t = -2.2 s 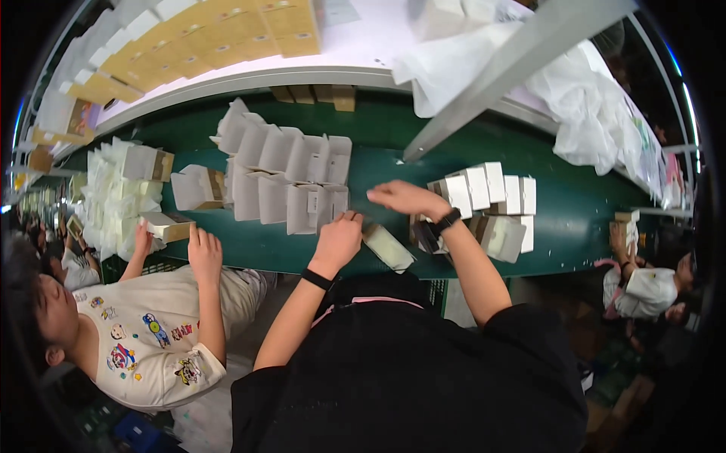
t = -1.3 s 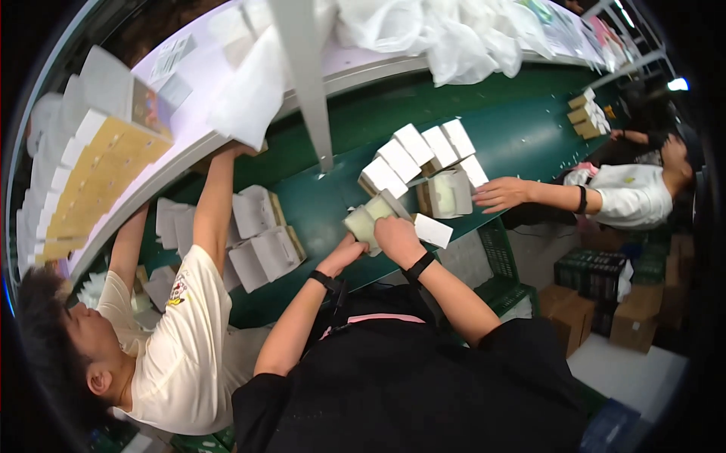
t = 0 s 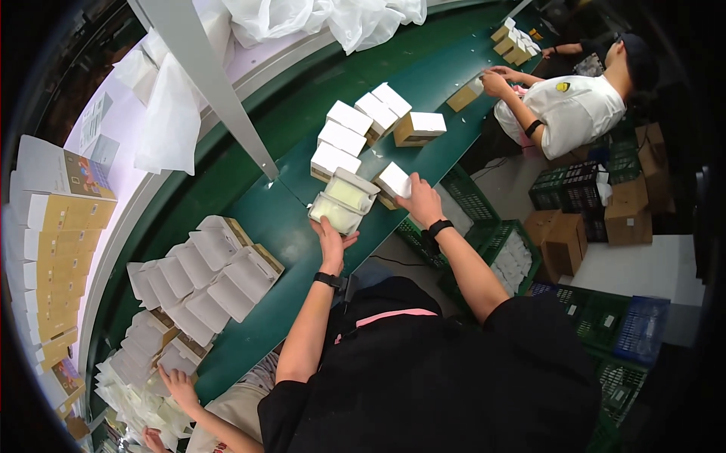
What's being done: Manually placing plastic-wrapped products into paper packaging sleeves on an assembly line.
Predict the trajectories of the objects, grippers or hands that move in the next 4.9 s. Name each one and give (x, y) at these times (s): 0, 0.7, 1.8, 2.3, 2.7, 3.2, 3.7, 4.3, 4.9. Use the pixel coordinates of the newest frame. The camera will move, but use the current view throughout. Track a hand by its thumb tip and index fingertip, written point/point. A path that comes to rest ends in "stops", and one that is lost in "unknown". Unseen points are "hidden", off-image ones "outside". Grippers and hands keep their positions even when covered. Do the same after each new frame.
open tan box with wrapped product: (335, 214) (301, 191) (318, 201) (299, 178) (321, 146) (336, 129) stops
open tan box with wrapped product: (352, 190) (336, 181) (339, 176) (329, 164) (350, 141) (367, 125) stops
closed tan box with white top: (392, 185) (418, 146) (458, 91) stops
closed tan box with white top: (421, 128) (425, 124) (448, 85) stops
closed tan box with white top: (334, 163) (334, 163) (327, 152) (331, 156) (355, 136) (391, 116) stops
closed tan box with white top: (341, 139) (341, 139) (343, 131) (353, 139) (378, 122) (409, 108) stops
closed tan box with white top: (349, 118) (349, 118) (350, 109) (365, 122) (391, 110) (423, 100) stops
left hand: (323, 215)/(319, 215) (286, 197)/(296, 204) (317, 207)/(321, 209) (292, 188)/(296, 186) (318, 156)/(323, 155) (354, 245)/(346, 244) (374, 265)/(363, 259) (408, 368)/(412, 366) (387, 362)/(386, 359)
right hand: (399, 199)/(413, 183) (425, 163)/(419, 131) (324, 134)/(311, 118) (329, 149)/(325, 137) (353, 128)/(348, 120) (391, 188)/(388, 187) (382, 217)/(384, 214) (380, 214)/(375, 195) (385, 224)/(377, 202)

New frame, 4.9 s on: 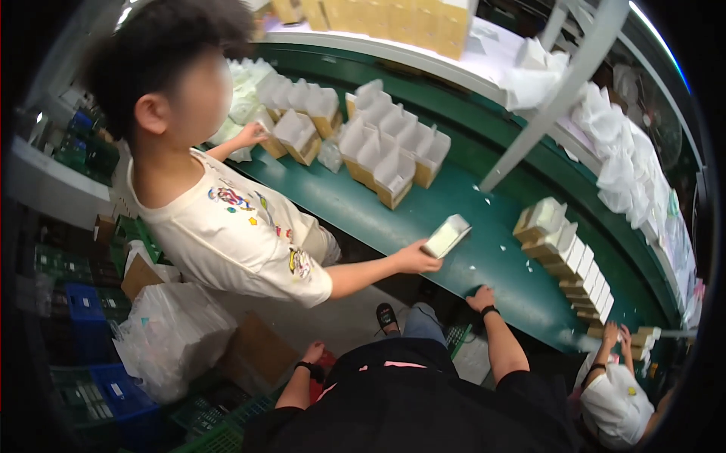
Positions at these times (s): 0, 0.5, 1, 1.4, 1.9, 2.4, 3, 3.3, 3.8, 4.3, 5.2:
left hand: (323, 344)/(324, 343) (345, 320)/(345, 318) (363, 318)/(362, 314) (354, 325)/(355, 323) (359, 321)/(360, 319) (364, 323)/(364, 320) (362, 234)/(347, 220) (315, 184)/(294, 174) (244, 161)/(227, 151) (245, 161)/(239, 138) (230, 158)/(241, 161)
right hand: (466, 299)/(481, 285) (464, 298)/(475, 291) (465, 295)/(474, 289) (465, 296)/(472, 290) (465, 296)/(472, 291) (466, 297)/(473, 291) (415, 255)/(416, 246) (405, 189)/(419, 181) (389, 208)/(402, 212) (366, 257)/(380, 254) (244, 157)/(259, 146)

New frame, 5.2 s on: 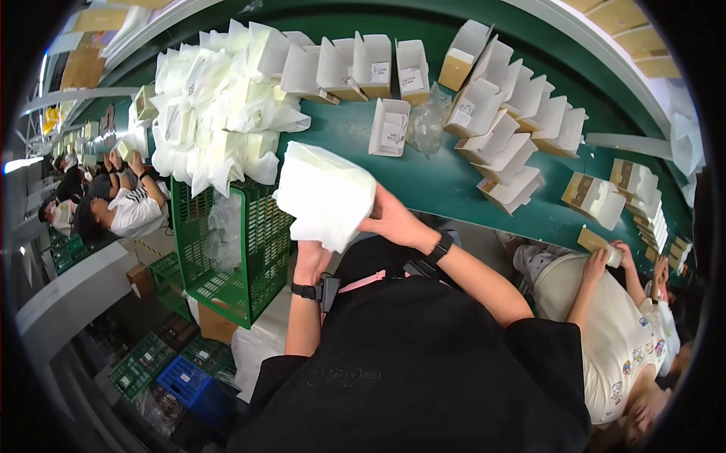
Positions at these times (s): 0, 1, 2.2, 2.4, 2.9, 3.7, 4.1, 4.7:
plastic-wrapped pale yellow product: (326, 196) (388, 177) (530, 228) (550, 242) (557, 250) (579, 211) (568, 223) (572, 231)
left hand: (308, 217)/(314, 198) (345, 177)/(363, 158) (475, 235)/(472, 197) (488, 235)/(485, 202) (503, 215)/(500, 189) (501, 189)/(498, 181) (507, 202)/(500, 197) (508, 207)/(502, 203)
right hand: (353, 225)/(349, 179) (471, 154)/(461, 145) (518, 246)/(533, 244) (539, 250)/(542, 231) (547, 243)/(543, 223) (570, 204)/(588, 201) (559, 220)/(564, 211) (541, 234)/(565, 223)

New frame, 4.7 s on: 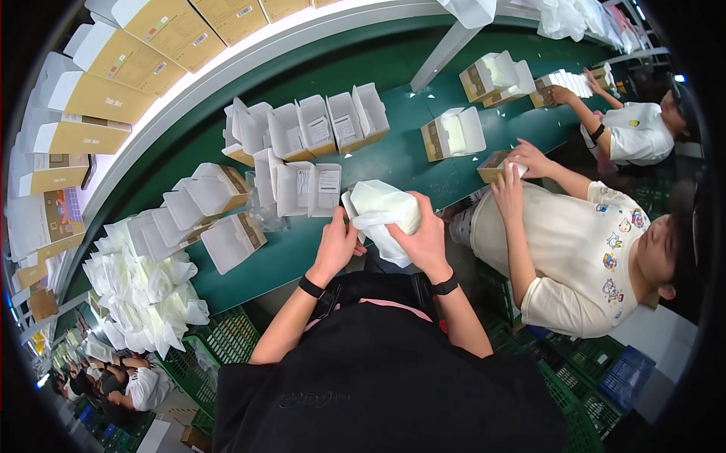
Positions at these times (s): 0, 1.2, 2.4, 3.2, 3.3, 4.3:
plastic-wrapped pale yellow product: (382, 213) (371, 200) (352, 189) (400, 198) (399, 198) (410, 203)
open tan paper box, white inside: (356, 208) (367, 202) (355, 192) (390, 202) (390, 202) (399, 205)
left hand: (356, 220)/(350, 221) (366, 223)/(362, 223) (373, 213)/(361, 192) (400, 223)/(390, 195) (400, 224)/(389, 195) (402, 234)/(395, 207)
right hand: (389, 223)/(409, 193) (377, 211)/(381, 203) (389, 215)/(371, 191) (411, 205)/(408, 175) (411, 204)/(408, 173) (406, 222)/(402, 201)

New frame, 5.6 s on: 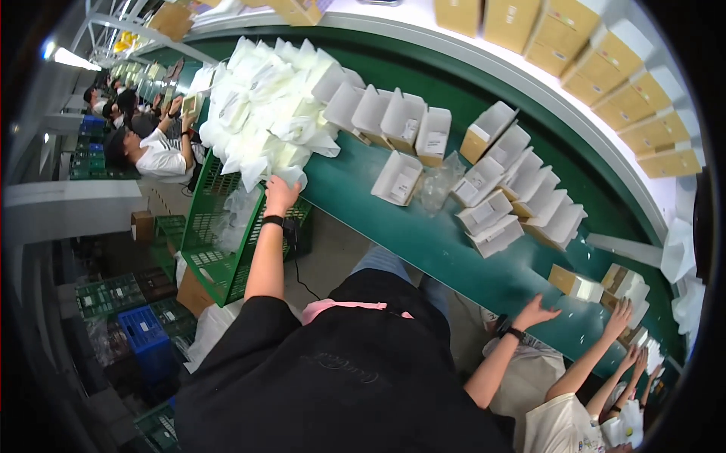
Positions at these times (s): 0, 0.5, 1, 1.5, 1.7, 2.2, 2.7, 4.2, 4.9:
plastic-wrapped pale yellow product: (288, 162) (259, 152) (289, 172) (347, 209) (384, 203) (422, 233) (423, 244) (504, 273) (511, 269)
open tan paper box, white inside: (497, 236) (497, 236) (497, 236) (497, 236) (497, 236) (497, 236) (497, 236) (492, 253) (501, 264)
left hand: (297, 184)/(276, 174) (262, 165)/(249, 166) (238, 173)/(250, 171) (333, 185)/(347, 156) (374, 191)/(379, 168) (397, 202)/(422, 212) (396, 220)/(423, 238) (488, 264)/(478, 268) (499, 276)/(491, 280)
right hand: (538, 292)/(559, 305) (421, 260)/(426, 248) (289, 193)/(292, 187) (359, 213)/(376, 184) (398, 229)/(418, 207) (456, 246)/(458, 241) (439, 259)/(459, 258) (494, 285)/(522, 282) (511, 279)/(525, 273)

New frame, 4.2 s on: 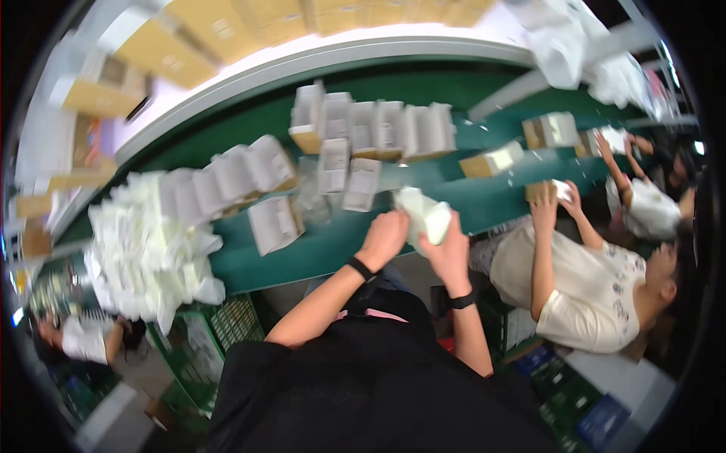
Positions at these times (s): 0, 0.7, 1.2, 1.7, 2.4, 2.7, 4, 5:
plastic-wrapped pale yellow product: (423, 217) (431, 204) (417, 207) (403, 210) (407, 220) (405, 220) (407, 207) (458, 218)
open tan paper box, white inside: (404, 207) (424, 205) (412, 208) (404, 205) (394, 221) (396, 222) (399, 209) (449, 220)
left hand: (407, 219)/(402, 228) (425, 220)/(421, 228) (414, 224)/(413, 238) (402, 233)/(401, 248) (390, 227)/(391, 248) (400, 234)/(400, 253) (400, 225)/(399, 237) (451, 203)/(451, 212)
right hand: (425, 233)/(446, 209) (438, 211)/(446, 196) (421, 226)/(428, 210) (410, 227)/(419, 210) (437, 222)/(442, 209) (421, 228)/(421, 217) (425, 215)/(423, 205) (440, 229)/(467, 211)

